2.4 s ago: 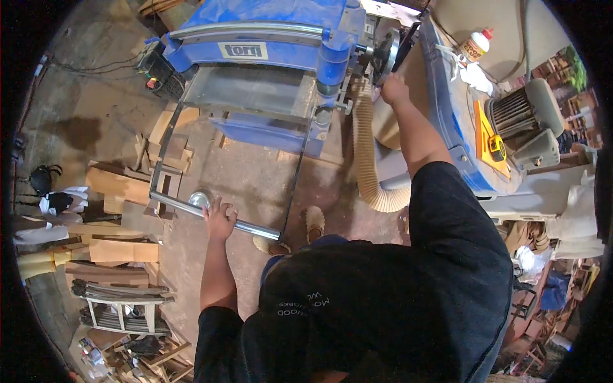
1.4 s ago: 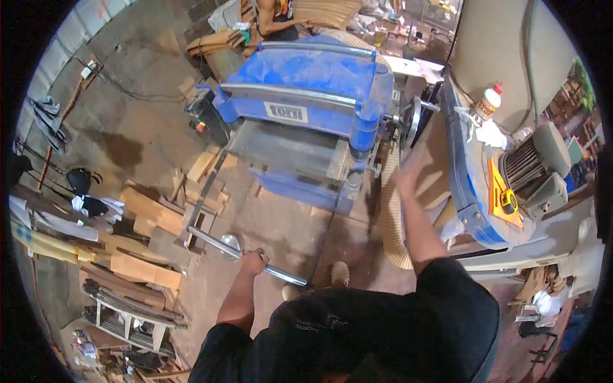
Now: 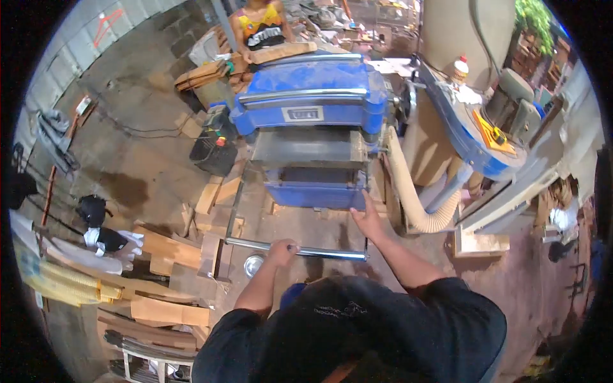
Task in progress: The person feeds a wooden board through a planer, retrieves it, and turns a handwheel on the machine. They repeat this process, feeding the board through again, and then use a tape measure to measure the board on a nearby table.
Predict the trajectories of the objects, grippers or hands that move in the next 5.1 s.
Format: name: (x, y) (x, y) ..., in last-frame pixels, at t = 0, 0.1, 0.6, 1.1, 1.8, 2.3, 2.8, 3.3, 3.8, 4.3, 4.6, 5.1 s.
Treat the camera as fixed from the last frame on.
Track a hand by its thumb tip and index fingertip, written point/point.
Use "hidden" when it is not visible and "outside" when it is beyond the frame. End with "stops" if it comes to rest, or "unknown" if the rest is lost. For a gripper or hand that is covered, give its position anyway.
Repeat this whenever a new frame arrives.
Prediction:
wide live-edge wooden board: (283, 52) (283, 52) (283, 52) (283, 52) (283, 52) (283, 52) (251, 111) (235, 178) (317, 212) (333, 202) (253, 205) (260, 211)
left hand: (299, 250)/(296, 247) (298, 248)/(295, 246) (292, 248)/(291, 247) (288, 242)/(287, 242) (274, 225)/(276, 230) (227, 109)/(234, 116) (218, 146)/(224, 145) (219, 239)/(225, 240) (281, 262)/(286, 263) (318, 259)/(307, 247) (228, 201)/(262, 200) (224, 202)/(235, 205)
right hand: (353, 210)/(365, 191) (353, 209)/(366, 189) (334, 217)/(348, 199) (334, 206)/(346, 190) (330, 195)/(340, 184) (316, 140)/(318, 144) (327, 106)/(324, 118) (291, 173)/(294, 174) (371, 210)/(371, 212) (356, 196)/(370, 178) (264, 224)/(274, 203) (299, 220)/(303, 226)

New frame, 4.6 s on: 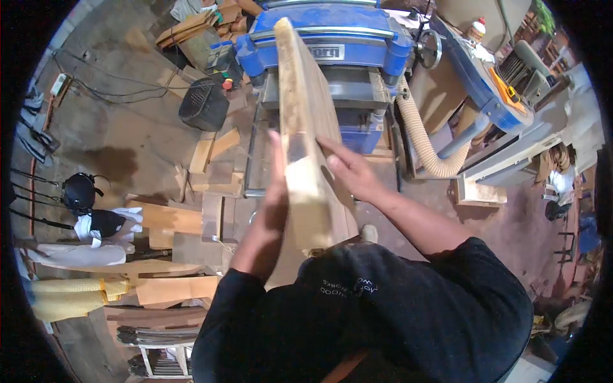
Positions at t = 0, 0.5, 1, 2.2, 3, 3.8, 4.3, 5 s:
wide live-edge wooden board: (310, 139) (285, 150) (325, 124) (328, 106) (329, 95) (336, 90) (344, 79) (344, 79)
left hand: (275, 138)/(313, 135) (247, 147)/(257, 151) (279, 153)/(282, 158) (286, 131)/(279, 147) (291, 113)/(274, 117) (323, 133)/(310, 114) (338, 135)/(320, 123) (364, 172)/(354, 175)
right hand: (330, 161)/(333, 137) (337, 160)/(336, 168) (367, 145)/(369, 153) (365, 125)/(367, 139) (350, 165)/(359, 140) (382, 105)/(386, 100) (424, 37)/(426, 33) (434, 75)/(442, 63)

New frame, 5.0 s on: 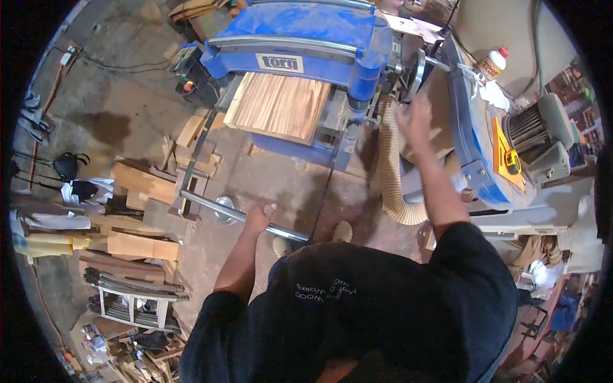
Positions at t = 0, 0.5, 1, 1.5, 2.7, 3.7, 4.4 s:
left hand: (275, 207)/(269, 205) (261, 213)/(260, 204) (266, 225)/(264, 215) (269, 223)/(263, 214) stops
right hand: (397, 111)/(415, 98) (314, 226)/(327, 207) (301, 244)/(309, 235) (308, 250)/(305, 240) (308, 249)/(299, 236) (306, 247)/(305, 237) (305, 243)/(307, 233)

